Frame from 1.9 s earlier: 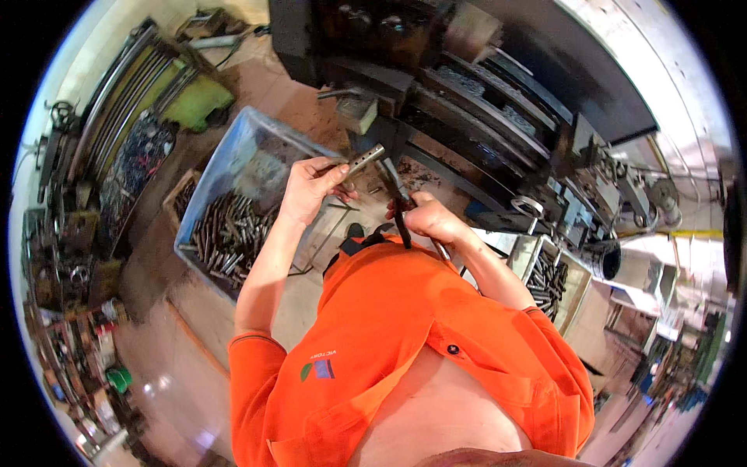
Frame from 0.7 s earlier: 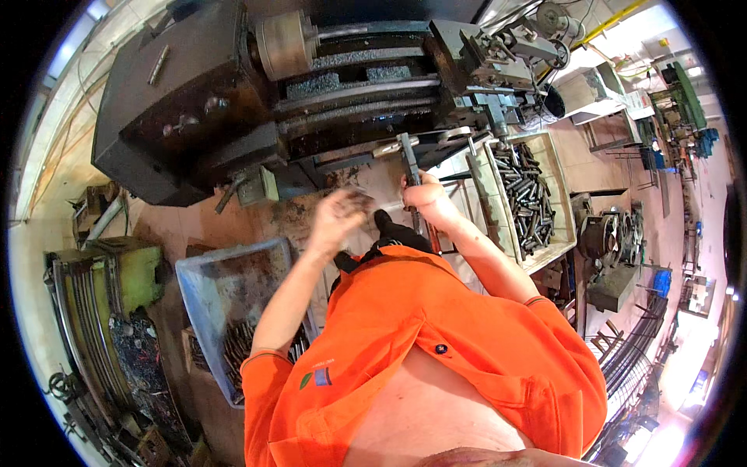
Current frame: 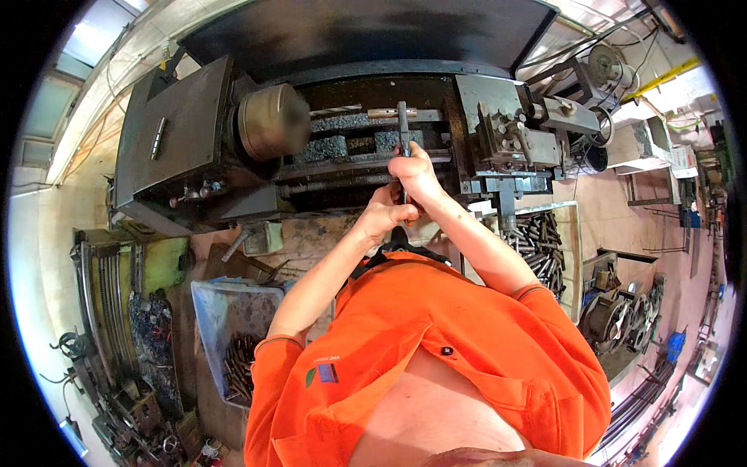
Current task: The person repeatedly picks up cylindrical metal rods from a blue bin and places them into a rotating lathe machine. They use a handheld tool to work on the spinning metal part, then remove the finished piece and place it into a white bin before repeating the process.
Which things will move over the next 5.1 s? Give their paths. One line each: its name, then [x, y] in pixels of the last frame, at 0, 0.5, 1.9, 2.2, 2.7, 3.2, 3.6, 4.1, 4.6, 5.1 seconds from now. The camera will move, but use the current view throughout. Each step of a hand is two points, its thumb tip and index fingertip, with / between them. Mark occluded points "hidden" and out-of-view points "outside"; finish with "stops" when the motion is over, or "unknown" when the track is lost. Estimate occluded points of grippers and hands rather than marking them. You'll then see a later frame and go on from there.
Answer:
metal pliers: [405, 142] [379, 133] [355, 138] [372, 136] [359, 137] [370, 135] [375, 134] [380, 133] [365, 130] [460, 199]
cylindrical metal rod: [392, 112] [363, 106] [340, 113] [358, 110] [344, 112] [355, 109] [360, 108] [366, 106] [346, 106] [480, 179]
left hand: [418, 211]/[416, 197] [400, 199]/[400, 193] [376, 205]/[375, 199] [389, 203]/[385, 198] [384, 203]/[381, 198] [388, 201]/[386, 194] [391, 199]/[392, 195] [396, 196]/[392, 196] [392, 190]/[386, 190] [428, 247]/[424, 202]
right hand: [395, 162]/[397, 156] [369, 153]/[375, 150] [349, 158]/[354, 155] [359, 157]/[364, 155] [352, 157]/[357, 153] [358, 155]/[364, 161] [361, 154]/[367, 160] [363, 149]/[369, 156] [353, 148]/[360, 151] [440, 217]/[439, 188]

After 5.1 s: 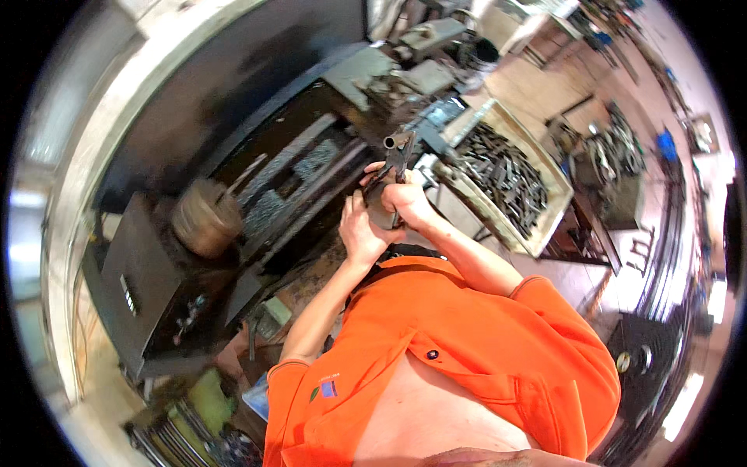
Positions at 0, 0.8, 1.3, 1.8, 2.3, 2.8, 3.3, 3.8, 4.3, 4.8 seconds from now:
metal pliers: [392, 169] [489, 215] [457, 231] [407, 265] [398, 289] [359, 317] [367, 329] [371, 309] [369, 233] [318, 157]
cylindrical metal rod: hidden hidden hidden hidden hidden [311, 408] [333, 338] [343, 313] [344, 211] [293, 142]
left hand: [398, 226]/[368, 193] [470, 255]/[456, 244] [399, 297]/[381, 287] [331, 418]/[323, 417] [333, 419]/[329, 421] [311, 420]/[312, 414] [331, 358]/[331, 349] [335, 330]/[339, 323] [397, 294]/[380, 269] [368, 202]/[358, 190]
right hand: [387, 195]/[370, 173] [491, 213]/[480, 215] [463, 213]/[450, 228] [408, 246]/[402, 265] [399, 274]/[396, 293] [366, 318]/[361, 325] [385, 342]/[381, 338] [386, 328]/[393, 318] [370, 251]/[364, 248] [322, 179]/[323, 173]

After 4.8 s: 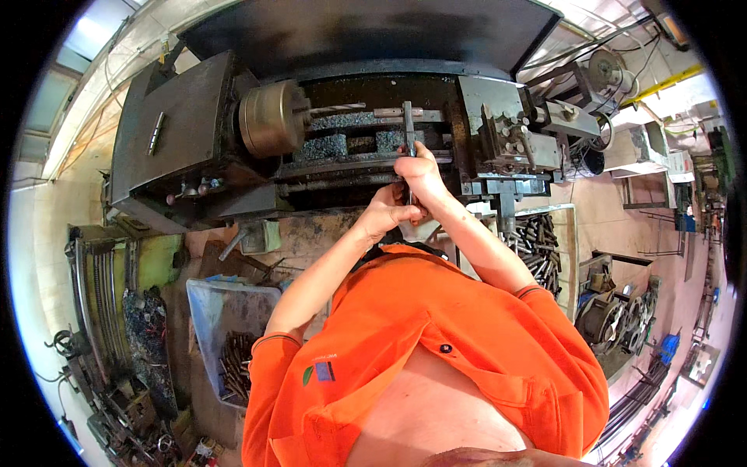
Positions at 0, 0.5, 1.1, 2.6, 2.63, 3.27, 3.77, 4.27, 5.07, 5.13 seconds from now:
metal pliers: [410, 141] [386, 131] [377, 134] [364, 135] [369, 135] [360, 137] [366, 133] [355, 134] [447, 192] [458, 202]
cylindrical metal rod: [398, 112] [373, 103] [366, 106] [349, 108] [354, 108] [347, 110] [353, 105] [342, 107] [466, 173] [476, 187]
left hand: [422, 211]/[420, 193] [403, 201]/[405, 191] [389, 202]/[390, 198] [388, 204]/[383, 201] [391, 204]/[387, 201] [380, 204]/[380, 199] [386, 201]/[382, 198] [376, 199]/[374, 196] [421, 242]/[414, 191] [425, 248]/[419, 192]
right hand: [399, 162]/[402, 156] [375, 154]/[380, 148] [362, 156]/[368, 151] [358, 157]/[363, 149] [362, 157]/[366, 150] [352, 160]/[358, 154] [354, 155]/[361, 153] [345, 155]/[352, 154] [429, 210]/[427, 179] [438, 215]/[440, 184]

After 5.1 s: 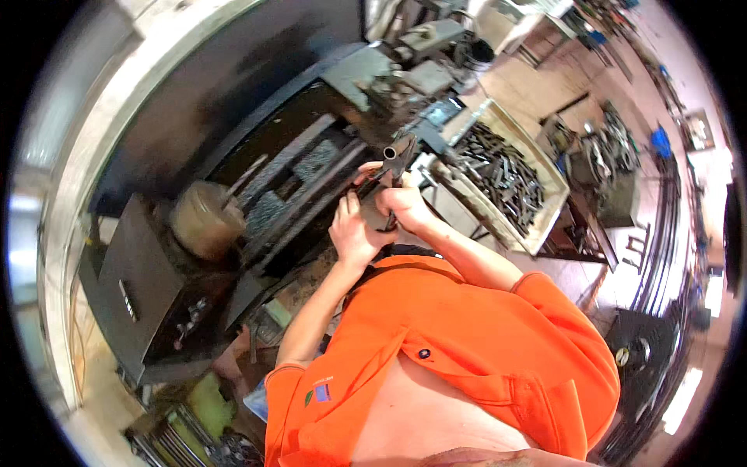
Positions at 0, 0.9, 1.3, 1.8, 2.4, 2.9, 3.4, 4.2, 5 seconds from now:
metal pliers: [391, 174] [481, 206] [432, 231] [376, 276] [375, 281] [350, 322] [367, 306] [370, 278] [345, 210]
cylindrical metal rod: hidden hidden hidden hidden [327, 418] [295, 368] [324, 329] [333, 275] [313, 197]
left hand: [397, 229]/[358, 190] [440, 244]/[424, 228] [402, 280]/[385, 277] [333, 425]/[323, 423] [333, 419]/[331, 422] [301, 366]/[302, 366] [320, 322]/[321, 322] [363, 318]/[357, 311] [385, 260]/[376, 244]
right hand: [384, 196]/[366, 172] [493, 195]/[476, 201] [444, 214]/[429, 229] [372, 255]/[367, 276] [368, 264]/[364, 284] [369, 324]/[356, 332] [387, 315]/[374, 318] [379, 296]/[380, 289] [342, 232]/[339, 222]

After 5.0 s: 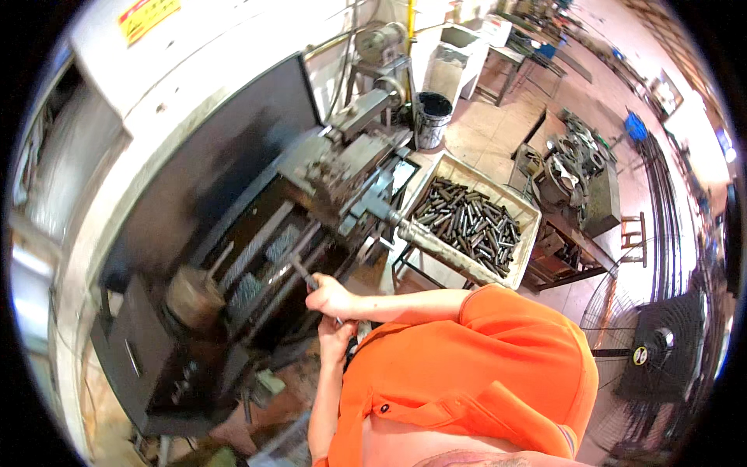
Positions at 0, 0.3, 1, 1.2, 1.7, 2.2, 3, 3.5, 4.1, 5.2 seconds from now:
metal pliers: [310, 281] [308, 249] [287, 238] [278, 236] [261, 251] [264, 251] [262, 254] [253, 262] [249, 261] [260, 247]
cylindrical metal rod: [281, 273] [282, 235] [262, 229] [252, 228] [236, 247] [239, 246] [236, 250] [230, 256] [224, 259] [235, 243]
left hand: [354, 322]/[345, 308] [350, 289]/[342, 278] [328, 271]/[327, 267] [321, 268]/[321, 267] [304, 279]/[309, 278] [305, 285]/[307, 278] [306, 286]/[307, 283] [298, 290]/[301, 289] [294, 283]/[299, 285] [305, 273]/[307, 275]
right hand: [310, 300]/[308, 292] [307, 266]/[304, 261] [289, 256]/[292, 251] [281, 254]/[285, 251] [269, 269]/[270, 264] [271, 271]/[271, 265] [268, 272]/[267, 265] [263, 279]/[264, 274] [256, 275]/[260, 274] [266, 260]/[271, 262]

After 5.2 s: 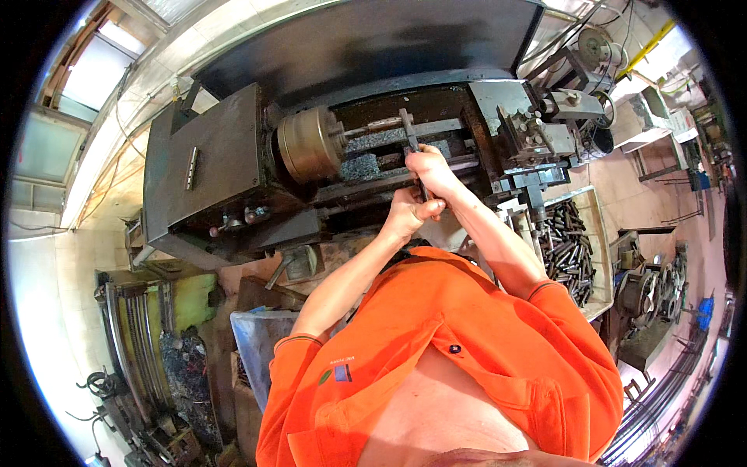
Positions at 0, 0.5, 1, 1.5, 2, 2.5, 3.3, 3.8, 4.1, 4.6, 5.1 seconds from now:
metal pliers: [413, 144] [466, 180] [536, 268] [538, 279] [466, 286] [427, 300] [370, 324] [386, 313] [396, 308] [442, 271] [440, 173]
cylindrical metal rod: [390, 123] [469, 146] [564, 252] hidden hidden hidden hidden hidden hidden hidden hidden
cylindrical metal rod: hidden hidden hidden hidden hidden hidden [302, 340] [352, 309] [364, 303] [429, 243] [424, 145]
left hand: [443, 202]/[438, 203] [456, 241]/[441, 209] [483, 288]/[487, 251] [418, 300]/[405, 283] [370, 346]/[357, 335] [301, 384]/[296, 390] [301, 357]/[298, 350] [345, 326]/[339, 318] [356, 319]/[349, 306] [414, 317]/[409, 294] [460, 239]/[451, 217]
right hand: [409, 159]/[411, 164] [456, 202]/[449, 180] [523, 269]/[519, 261] [552, 271]/[537, 269] [485, 272]/[467, 281] [436, 285]/[421, 298] [380, 333]/[370, 336] [396, 334]/[391, 326] [401, 330]/[401, 320] [431, 286]/[430, 279] [431, 189]/[432, 185]

